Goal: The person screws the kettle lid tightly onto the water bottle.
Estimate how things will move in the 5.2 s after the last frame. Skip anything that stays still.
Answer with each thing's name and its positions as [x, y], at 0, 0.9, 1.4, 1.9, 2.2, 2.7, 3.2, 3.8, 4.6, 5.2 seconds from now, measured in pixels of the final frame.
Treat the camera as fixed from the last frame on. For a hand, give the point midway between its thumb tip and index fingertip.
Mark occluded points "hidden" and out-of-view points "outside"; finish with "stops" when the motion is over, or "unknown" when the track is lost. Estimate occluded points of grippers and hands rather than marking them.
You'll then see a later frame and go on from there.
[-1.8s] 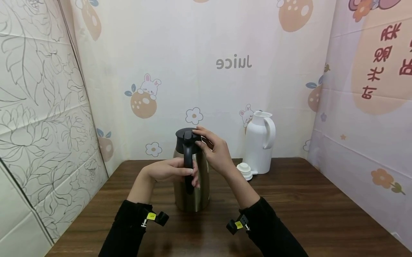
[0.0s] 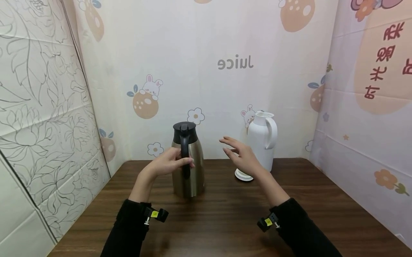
steel thermos jug with black top: [187, 161] [177, 150] [174, 147] stops
left hand: [198, 163] [182, 148] [178, 145] [174, 144] [173, 144] [172, 144] [169, 140] [181, 135] [200, 153] [202, 156]
right hand: [228, 145] [238, 151] [239, 154] [246, 155] [246, 156] [250, 156] [253, 160] [253, 164] [250, 170] [254, 175]

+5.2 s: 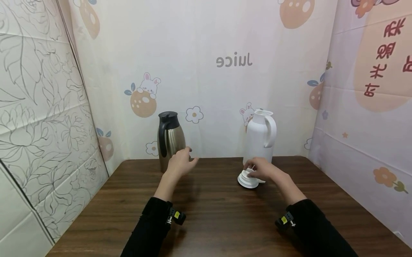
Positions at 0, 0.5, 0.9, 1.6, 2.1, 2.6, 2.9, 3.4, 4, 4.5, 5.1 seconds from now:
white screw lid: [248, 179] [249, 179] [249, 179] [249, 179] [249, 180] [249, 175] [249, 173] [251, 168] [251, 164] [250, 162] [255, 162]
left hand: [200, 155] [202, 154] [202, 155] [203, 156] [204, 156] [205, 157] [205, 158] stops
right hand: [253, 174] [252, 173] [253, 174] [253, 174] [252, 181] [253, 174] [253, 173] [254, 167] [255, 162] [259, 155] [258, 155]

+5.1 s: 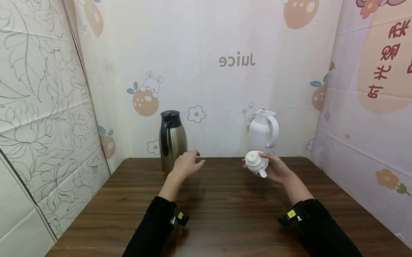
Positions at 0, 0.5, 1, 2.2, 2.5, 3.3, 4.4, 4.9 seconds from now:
white screw lid: [256, 161] [259, 158] [265, 152] [299, 143] [301, 145] [301, 148] stops
left hand: [208, 159] [208, 159] [209, 160] [209, 160] [210, 160] [230, 153] [270, 129] [273, 131]
right hand: [260, 154] [263, 149] [270, 141] [308, 131] [310, 133] [311, 136] stops

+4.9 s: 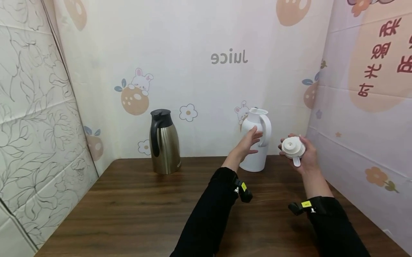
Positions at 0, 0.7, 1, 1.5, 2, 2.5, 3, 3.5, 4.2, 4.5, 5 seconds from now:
white thermos jug: [255, 141] [255, 141] [255, 143] [253, 145] [250, 146] [249, 146] [249, 146] [247, 147] [239, 151] [236, 154] [230, 158]
left hand: [266, 130] [267, 130] [263, 131] [255, 131] [249, 133] [246, 129] [247, 127] [244, 129] [233, 133] [229, 135] [221, 139]

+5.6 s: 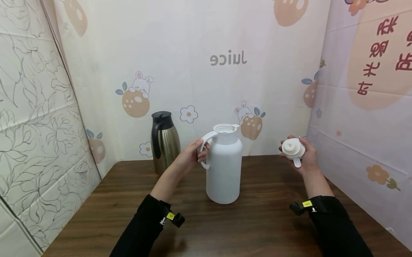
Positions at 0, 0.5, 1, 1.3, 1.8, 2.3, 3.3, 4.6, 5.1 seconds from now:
white thermos jug: [224, 164] [218, 170] stops
white screw lid: [293, 148] [292, 149] [290, 149] [290, 148] [287, 146] [279, 138] [251, 123] [221, 123] [218, 127]
left hand: [212, 144] [199, 148] stops
right hand: [302, 137] [300, 137] [299, 137] [298, 137] [295, 135] [286, 126] [252, 111] [215, 118] [211, 125]

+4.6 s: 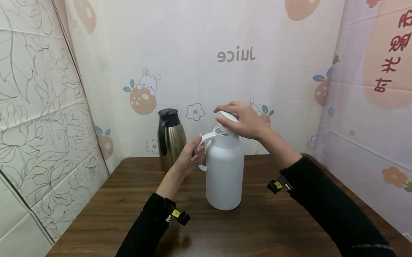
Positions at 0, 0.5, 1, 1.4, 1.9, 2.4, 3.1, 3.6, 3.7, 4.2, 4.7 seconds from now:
right hand: [222, 116] [218, 123] [216, 128] stops

